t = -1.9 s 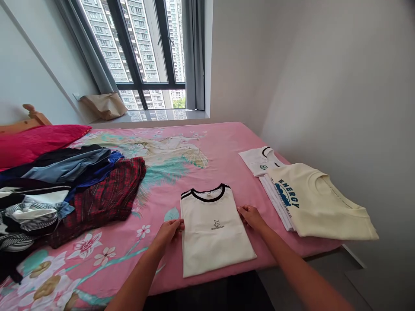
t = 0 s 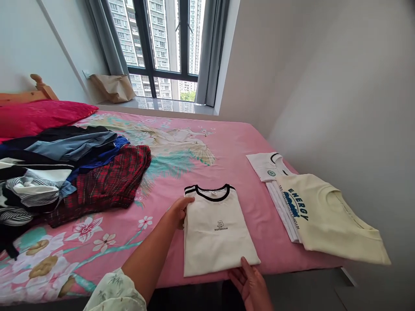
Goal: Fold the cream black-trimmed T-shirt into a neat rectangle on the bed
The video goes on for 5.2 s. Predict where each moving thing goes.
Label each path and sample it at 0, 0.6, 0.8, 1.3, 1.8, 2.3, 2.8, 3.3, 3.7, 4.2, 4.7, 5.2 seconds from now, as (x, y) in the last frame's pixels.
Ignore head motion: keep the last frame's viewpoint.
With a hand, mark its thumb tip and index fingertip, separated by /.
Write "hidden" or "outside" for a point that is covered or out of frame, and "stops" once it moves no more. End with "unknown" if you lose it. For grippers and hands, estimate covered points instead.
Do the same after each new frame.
cream T-shirt with black trim: (218, 230) (191, 230) (191, 231) (193, 233) (193, 232) (201, 223) (244, 224) (238, 226) (231, 227) stops
left hand: (198, 200)/(196, 205) (152, 267)/(150, 263) (137, 275)/(134, 268) (147, 251)/(141, 263) unknown
right hand: (241, 260)/(241, 258) (225, 207)/(227, 199) (219, 223)/(219, 216) (152, 266)/(149, 239) (163, 248)/(160, 229) (233, 225)/(231, 215) (313, 242)/(307, 238) (316, 263)/(317, 257) (234, 225)/(240, 221) (232, 227)/(239, 220) (252, 205)/(252, 211) (243, 213)/(246, 211)

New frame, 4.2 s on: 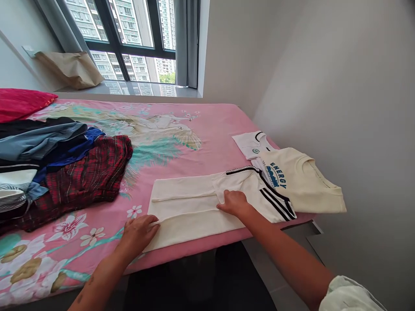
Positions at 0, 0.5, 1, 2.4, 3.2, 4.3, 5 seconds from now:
cream T-shirt with black trim: (214, 206) (215, 207) (216, 207) (217, 203) (217, 203) (224, 197) (223, 197)
left hand: (157, 224)/(157, 223) (157, 222)/(155, 226) (156, 221)/(156, 224) (177, 259)/(171, 234) (169, 232)/(170, 213) (241, 159)/(237, 165) (242, 156)/(240, 162)
right hand: (220, 205)/(226, 198) (237, 183)/(237, 188) (229, 192)/(232, 189) (231, 242)/(229, 221) (241, 212)/(236, 206) (239, 192)/(231, 187) (237, 178)/(234, 176)

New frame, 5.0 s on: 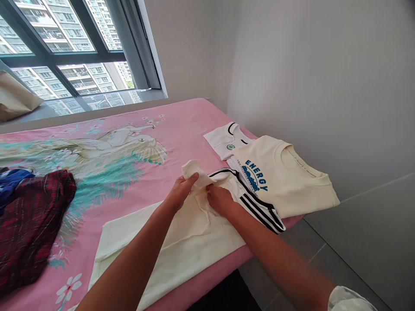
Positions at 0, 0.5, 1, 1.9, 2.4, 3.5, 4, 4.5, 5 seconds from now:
cream T-shirt with black trim: (193, 230) (192, 229) (192, 229) (193, 229) (192, 229) (181, 238) (179, 239) (186, 237) (185, 248)
left hand: (201, 174)/(203, 179) (199, 175)/(204, 180) (202, 177)/(205, 184) (201, 177)/(205, 182) (201, 178)/(205, 184) (207, 242)/(219, 226) (202, 238)/(215, 228) (188, 241)/(200, 227) outside
right hand: (211, 193)/(208, 190) (212, 193)/(210, 188) (198, 217)/(200, 199) (227, 187)/(228, 183) (215, 198)/(216, 196) (200, 215)/(195, 202) (249, 232)/(250, 224) (249, 236)/(250, 248) (191, 299)/(191, 298)

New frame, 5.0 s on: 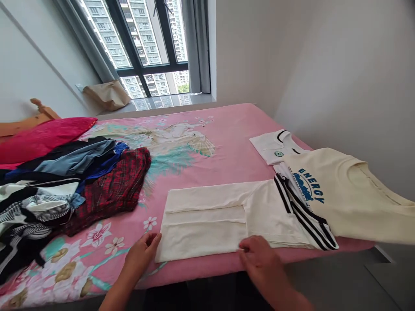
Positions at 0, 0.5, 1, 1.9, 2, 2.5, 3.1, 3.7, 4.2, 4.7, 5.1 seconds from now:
cream T-shirt with black trim: (237, 219) (234, 220) (200, 232) (207, 228) (208, 227) (210, 225) (210, 225) (198, 227) (194, 231) (201, 224) (199, 225)
left hand: (161, 233)/(160, 237) (172, 205)/(172, 208) (128, 221)/(128, 217) (125, 243)/(129, 241) (126, 241)/(131, 240) (194, 264)/(206, 254) (130, 256)/(121, 241) (224, 232)/(220, 231) (238, 209)/(240, 211) (241, 166)/(233, 177) (237, 174)/(231, 184)
right hand: (241, 254)/(240, 254) (174, 257)/(171, 254) (115, 296)/(116, 292) (212, 230)/(212, 229) (211, 228)/(212, 228) (222, 234)/(220, 230) (237, 262)/(232, 255) (247, 249)/(240, 246) (264, 233)/(257, 229) (231, 226)/(224, 213) (251, 198)/(247, 191)

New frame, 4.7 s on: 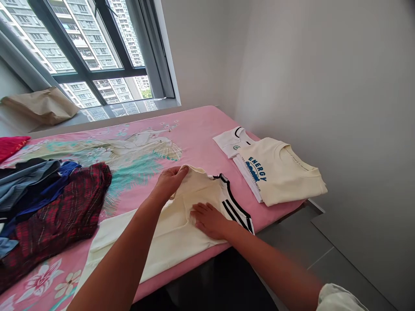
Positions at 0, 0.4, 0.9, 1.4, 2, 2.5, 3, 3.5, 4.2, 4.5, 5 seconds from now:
left hand: (190, 167)/(188, 178) (189, 175)/(188, 185) (190, 174)/(189, 185) (210, 249)/(214, 237) (194, 249)/(194, 232) (175, 224)/(174, 215) (151, 227)/(153, 217) (175, 212)/(176, 203) (200, 214)/(203, 204) (203, 241)/(203, 224) (186, 243)/(192, 249)
right hand: (197, 223)/(191, 213) (214, 193)/(211, 188) (221, 188)/(220, 185) (220, 200)/(216, 194) (222, 181)/(223, 191) (223, 178)/(225, 179) (210, 187)/(208, 186) (218, 184)/(220, 178) (223, 214)/(233, 219) (227, 215)/(231, 218) (236, 216)/(233, 214)

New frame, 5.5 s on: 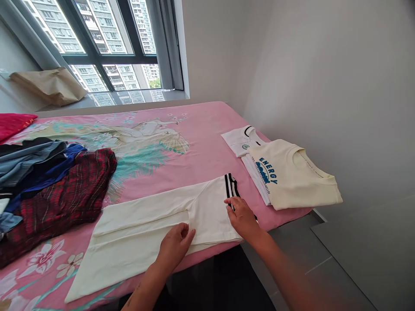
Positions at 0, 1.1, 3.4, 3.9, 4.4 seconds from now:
cream T-shirt with black trim: (171, 225) (187, 226) (208, 214) stops
left hand: (192, 230)/(188, 236) (94, 266)/(89, 270) (238, 207)/(231, 195) (238, 206)/(230, 193) (247, 224)/(238, 201)
right hand: (229, 206)/(224, 203) (180, 237)/(180, 219) unknown

